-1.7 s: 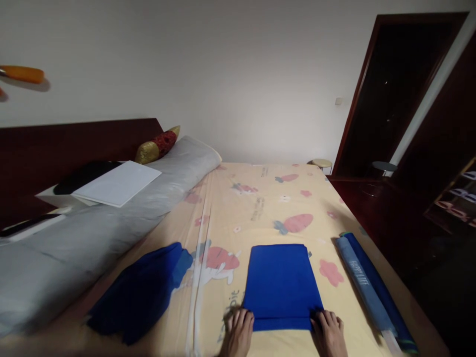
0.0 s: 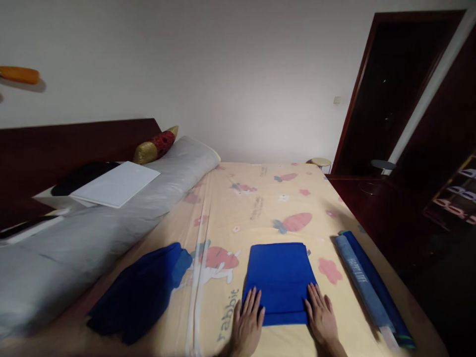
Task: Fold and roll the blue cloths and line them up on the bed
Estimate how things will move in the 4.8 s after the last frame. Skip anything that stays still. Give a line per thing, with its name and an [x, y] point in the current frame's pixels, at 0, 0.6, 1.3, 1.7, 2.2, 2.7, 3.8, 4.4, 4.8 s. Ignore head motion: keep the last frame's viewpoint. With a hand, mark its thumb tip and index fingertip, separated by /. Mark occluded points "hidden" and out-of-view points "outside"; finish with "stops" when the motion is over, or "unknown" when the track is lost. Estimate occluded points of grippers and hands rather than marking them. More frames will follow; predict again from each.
left hand: [261, 311]/[262, 292] [248, 334]/[257, 319] [269, 306]/[278, 292] [255, 300]/[256, 284] [259, 292]/[259, 277] [243, 315]/[254, 301] [276, 321]/[282, 302] [275, 319]/[280, 301] [254, 313]/[260, 296]
right hand: [305, 305]/[307, 287] [322, 335]/[313, 315] [289, 309]/[280, 295] [304, 295]/[303, 280] [303, 289]/[304, 275] [312, 317]/[306, 300] [286, 324]/[279, 304] [287, 317]/[283, 299] [302, 311]/[299, 294]

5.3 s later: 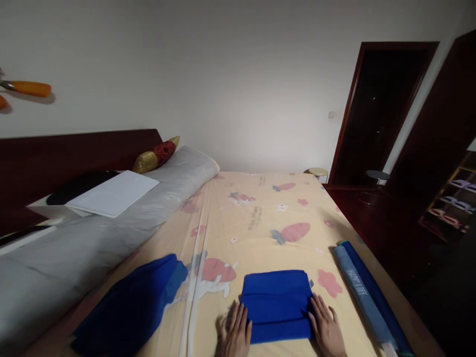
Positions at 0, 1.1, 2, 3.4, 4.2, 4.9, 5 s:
left hand: [247, 325]/[250, 305] [251, 312]/[250, 294] [247, 345]/[259, 326] [256, 336]/[268, 316] [275, 316]/[276, 297] [248, 340]/[258, 321] [250, 333]/[259, 316]
right hand: [308, 317]/[308, 299] [298, 299]/[305, 285] [315, 339]/[305, 321] [291, 338]/[286, 317] [284, 312]/[284, 296] [308, 342]/[302, 323] [304, 334]/[300, 317]

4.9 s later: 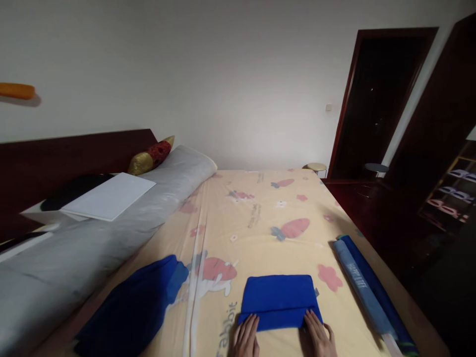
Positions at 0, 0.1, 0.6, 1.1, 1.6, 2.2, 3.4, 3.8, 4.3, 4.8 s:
royal blue cloth with white tag: [280, 302] [279, 301] [280, 306] [279, 304] [280, 303] [281, 306] [282, 300] [299, 333] [312, 334] [369, 279]
left hand: [249, 337]/[258, 318] [251, 330]/[260, 314] [261, 320]/[265, 305] [256, 307]/[256, 290] [244, 330]/[254, 309] [269, 315]/[272, 295] [252, 321]/[253, 302] outside/[290, 326] outside/[289, 325] [288, 355]/[290, 330]
right hand: [309, 336]/[302, 317] [305, 328]/[300, 312] [298, 319]/[291, 304] [300, 307]/[301, 292] [317, 332]/[308, 308] [294, 318]/[285, 296] [310, 298]/[305, 284] [292, 329]/[293, 305] [314, 322]/[316, 303] [374, 256]/[377, 244]

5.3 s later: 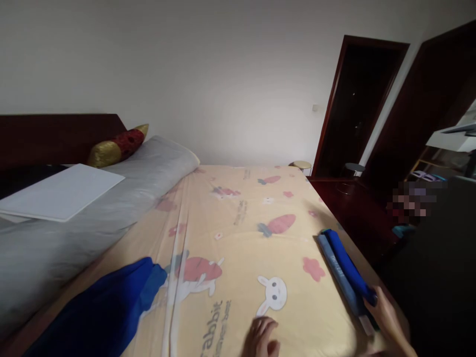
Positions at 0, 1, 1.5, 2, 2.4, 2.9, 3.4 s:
royal blue cloth: [112, 303] [112, 303] [112, 303] [125, 291] [180, 290] [178, 298] [178, 298]
left hand: [269, 345]/[278, 328] [200, 311]/[204, 302] [115, 324]/[104, 338] [123, 270]/[121, 277] [168, 298]/[166, 295] [166, 323]/[156, 322] [167, 325]/[157, 321]
right hand: [365, 295]/[368, 288] [374, 302]/[379, 288] unknown

